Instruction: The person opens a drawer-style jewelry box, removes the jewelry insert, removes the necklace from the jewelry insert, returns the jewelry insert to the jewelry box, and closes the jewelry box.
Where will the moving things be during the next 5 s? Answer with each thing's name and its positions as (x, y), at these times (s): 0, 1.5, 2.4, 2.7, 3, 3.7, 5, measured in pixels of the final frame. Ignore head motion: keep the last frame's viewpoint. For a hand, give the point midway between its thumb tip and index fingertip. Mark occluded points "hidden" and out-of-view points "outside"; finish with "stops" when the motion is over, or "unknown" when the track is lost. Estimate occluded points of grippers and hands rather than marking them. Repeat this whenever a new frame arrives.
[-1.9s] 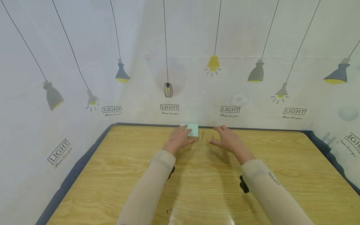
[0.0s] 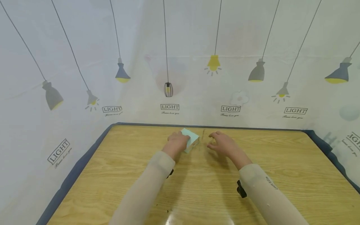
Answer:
right hand: (208, 140) (200, 141) (195, 141) (195, 140) (195, 141) stops

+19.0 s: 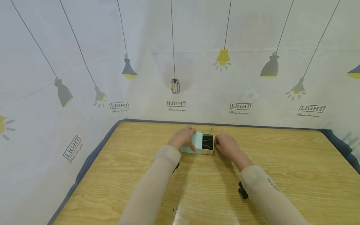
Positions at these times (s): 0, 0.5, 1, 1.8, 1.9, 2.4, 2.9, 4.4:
right hand: (214, 144) (214, 143) (215, 143) (216, 143) (216, 143) (216, 143) (217, 143) (222, 143)

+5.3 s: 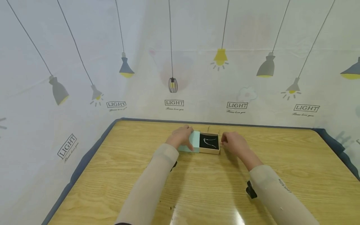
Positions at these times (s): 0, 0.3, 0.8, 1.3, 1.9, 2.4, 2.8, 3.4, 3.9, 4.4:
right hand: (221, 141) (221, 140) (219, 136) (215, 136) (210, 136) (206, 138) (205, 139) stops

